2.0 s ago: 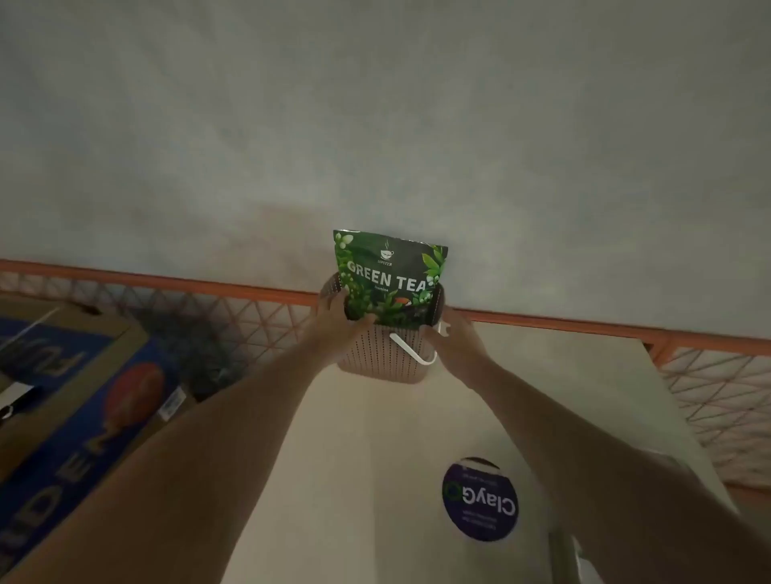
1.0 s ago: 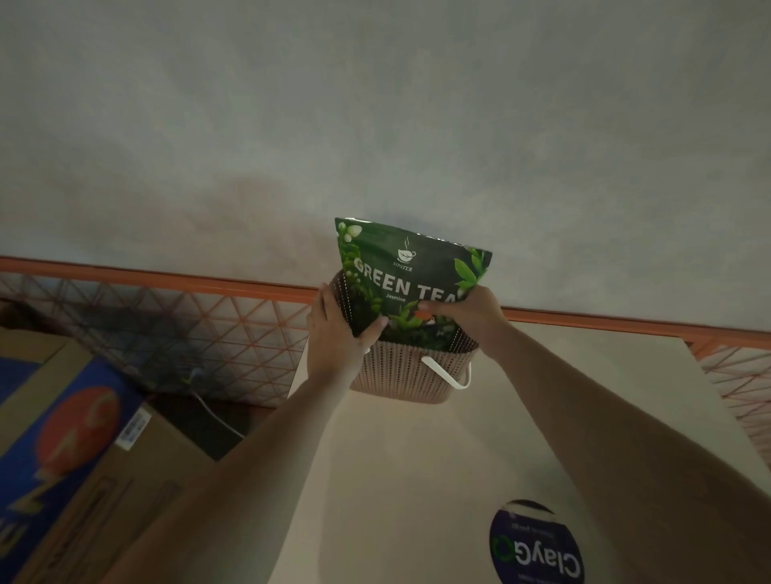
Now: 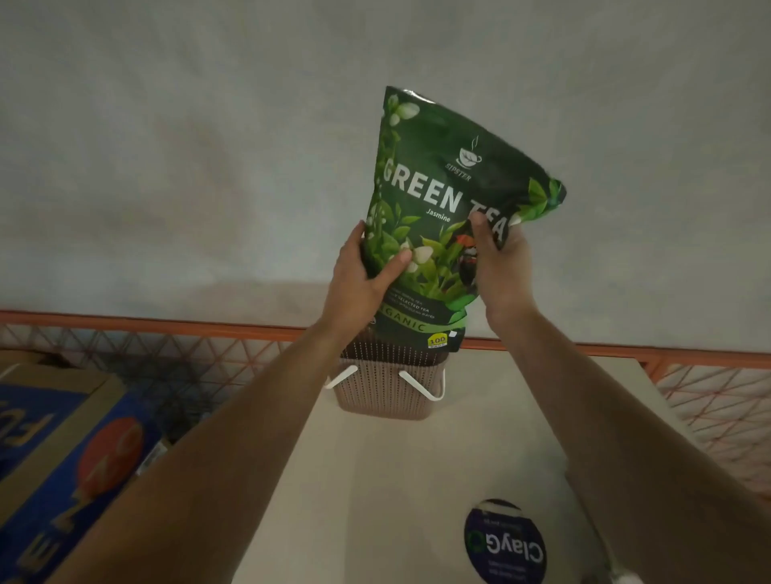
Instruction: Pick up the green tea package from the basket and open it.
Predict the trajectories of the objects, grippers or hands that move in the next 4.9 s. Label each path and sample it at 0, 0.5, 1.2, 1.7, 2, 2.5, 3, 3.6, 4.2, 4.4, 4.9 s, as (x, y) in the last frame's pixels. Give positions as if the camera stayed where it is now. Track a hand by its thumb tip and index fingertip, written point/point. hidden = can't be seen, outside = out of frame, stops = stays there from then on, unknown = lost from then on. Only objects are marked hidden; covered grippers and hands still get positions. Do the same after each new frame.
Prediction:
green tea pouch: (440, 217) (499, 478) outside outside outside outside outside outside outside outside outside
left hand: (410, 248)/(382, 230) (478, 471)/(451, 421) outside/(468, 575) outside outside outside outside outside outside outside outside
right hand: (478, 213)/(469, 209) (583, 414)/(554, 391) outside outside outside outside outside outside outside outside outside

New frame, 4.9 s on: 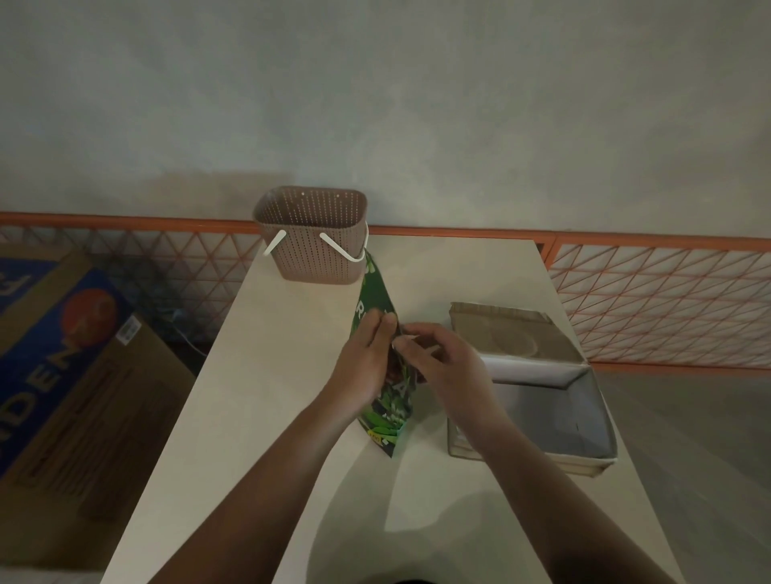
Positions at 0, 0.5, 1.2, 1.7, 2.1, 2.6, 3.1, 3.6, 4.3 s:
green tea pouch: (387, 359) (393, 361) (392, 363) (392, 365) (392, 364) (391, 359) (389, 354) (391, 346) (389, 334)
left hand: (391, 312)/(393, 336) (391, 313)/(400, 330) (383, 289)/(386, 313) (373, 272)/(378, 293) (375, 278)/(383, 302) (352, 270)/(361, 279) (331, 287)/(317, 282) (340, 310)/(328, 271) (367, 267)/(368, 261)
right hand: (402, 341)/(396, 335) (412, 348)/(389, 325) (406, 327)/(388, 322) (406, 329)/(387, 326) (400, 310)/(384, 306) (430, 300)/(417, 289) (455, 313)/(452, 283) (450, 327)/(447, 287) (440, 305)/(444, 300)

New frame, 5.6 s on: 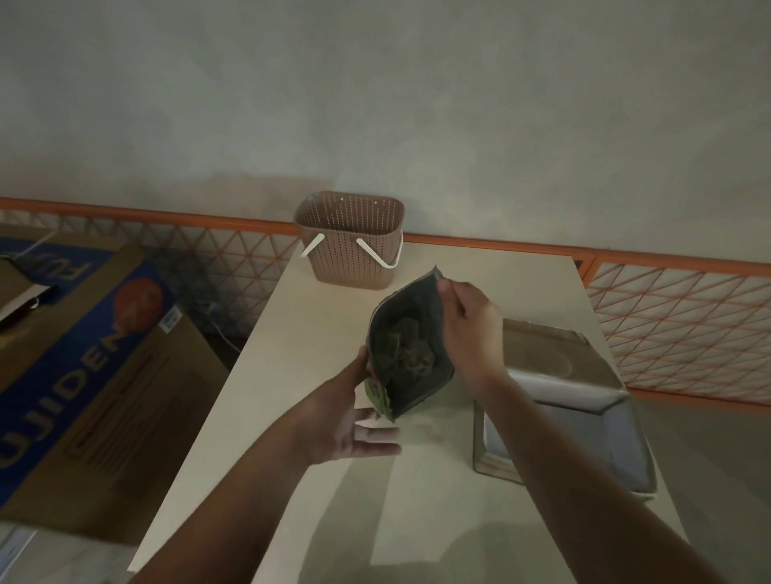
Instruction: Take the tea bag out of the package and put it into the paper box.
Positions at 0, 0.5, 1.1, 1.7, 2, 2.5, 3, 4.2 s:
green tea pouch: (407, 346) (408, 339) (416, 335) (419, 373) (421, 379) (440, 350) (464, 349) (472, 365)
pyramid tea bag: hidden hidden hidden hidden hidden (437, 377) (527, 381) hidden
left hand: (373, 354)/(388, 370) (383, 313)/(425, 316) (398, 323)/(430, 320) (404, 352)/(435, 352) (410, 364)/(438, 363) (420, 352)/(454, 355) (441, 350)/(471, 343) (440, 368)/(475, 363)
right hand: (445, 284)/(437, 302) (444, 302)/(434, 282) (439, 324)/(430, 300) (438, 355)/(428, 333) (436, 366)/(437, 341) (417, 387)/(441, 374) (517, 381)/(526, 386) (463, 413)/(463, 408)

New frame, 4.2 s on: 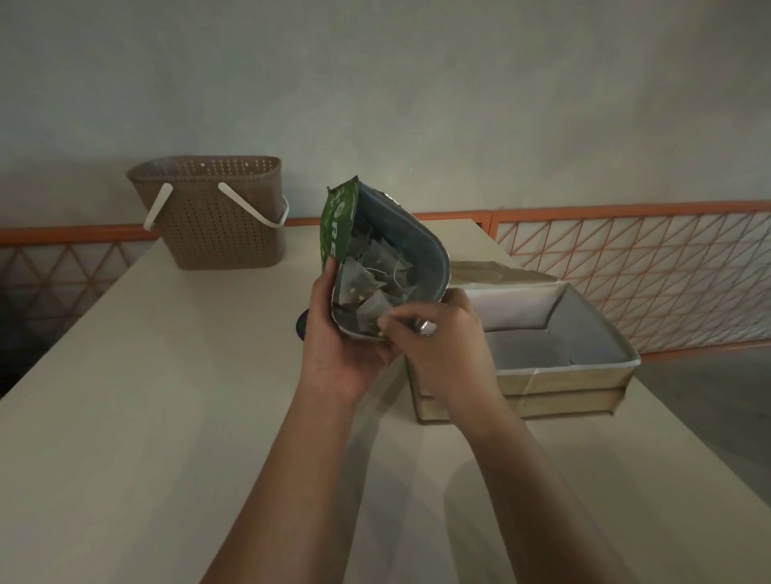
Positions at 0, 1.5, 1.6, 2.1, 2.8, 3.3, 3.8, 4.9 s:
pyramid tea bag: (376, 311) hidden hidden (440, 358) stops
pyramid tea bag: hidden (381, 288) (380, 290) (478, 260) (503, 294) hidden hidden hidden
left hand: (337, 261)/(387, 266) (352, 259)/(392, 260) (351, 259)/(387, 263) (350, 255)/(390, 255) (351, 256)/(397, 257) stops
right hand: (381, 317)/(381, 311) (364, 304)/(395, 257) (364, 303)/(393, 259) (465, 250)/(461, 251) (526, 276)/(520, 279) (454, 305)/(452, 297) (448, 326)/(461, 309) (450, 350)/(443, 332)

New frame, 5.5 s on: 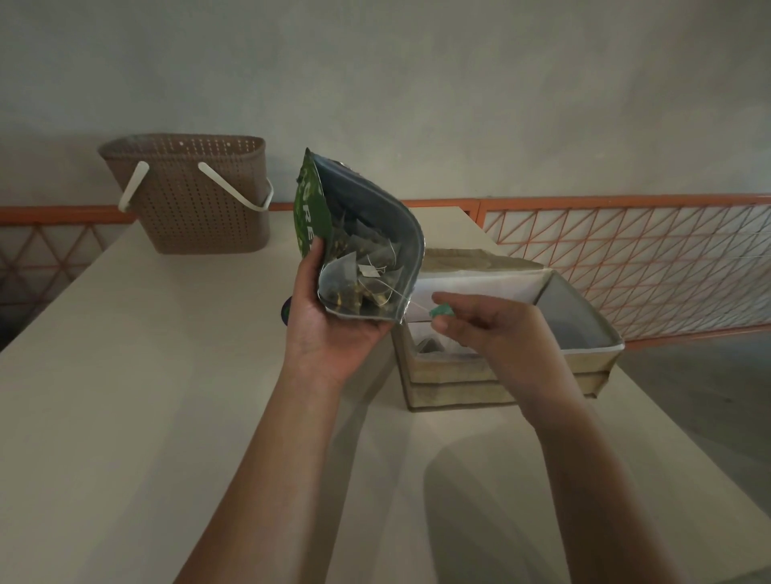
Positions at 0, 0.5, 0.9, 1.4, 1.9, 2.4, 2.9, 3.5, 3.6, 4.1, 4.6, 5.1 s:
pyramid tea bag: (376, 290) (376, 290) (376, 290) (371, 287) (427, 303) (449, 315) (434, 331) stops
pyramid tea bag: hidden hidden hidden hidden hidden hidden (377, 294) (381, 288) (388, 270) (477, 253) hidden hidden
right hand: (435, 320)/(432, 292) (421, 333)/(423, 328) (432, 323)/(416, 313) (425, 309)/(429, 308) (444, 196)/(462, 201) (471, 216)/(480, 216) (444, 257)/(445, 247) (395, 286)/(391, 279) (407, 269)/(405, 266) (489, 244)/(493, 250) (445, 274)/(445, 270) (345, 301)/(357, 287)

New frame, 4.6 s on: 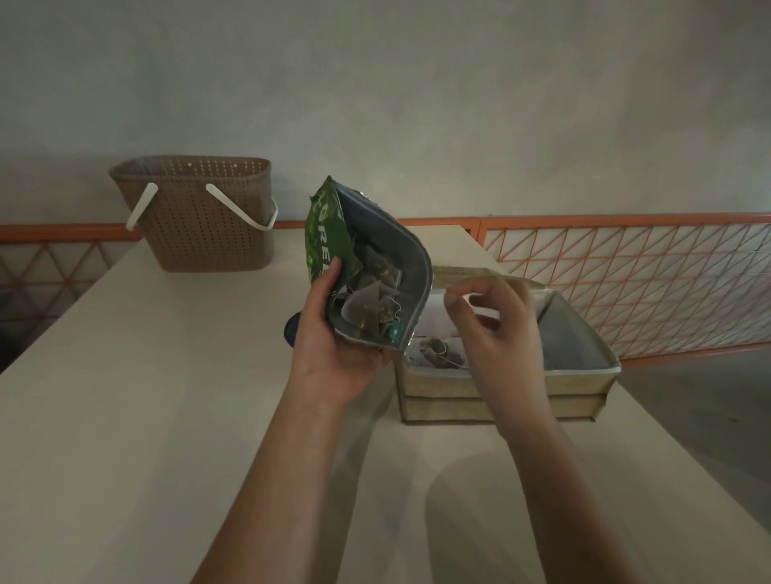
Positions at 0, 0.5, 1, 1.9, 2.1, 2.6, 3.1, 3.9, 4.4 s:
pyramid tea bag: (363, 308) (359, 316) (482, 263) hidden hidden hidden hidden hidden hidden
pyramid tea bag: hidden hidden (380, 315) (380, 315) (384, 309) (432, 284) (577, 238) hidden hidden
pyramid tea bag: hidden hidden hidden hidden hidden (393, 297) (393, 297) (393, 297) (411, 295)
right hand: (448, 297)/(448, 292) (349, 322)/(361, 308) (489, 258)/(486, 270) (411, 302)/(415, 296) (370, 323)/(392, 294) (446, 283)/(450, 287) (596, 235)/(597, 222) (463, 315)/(433, 302) (473, 275)/(463, 273)

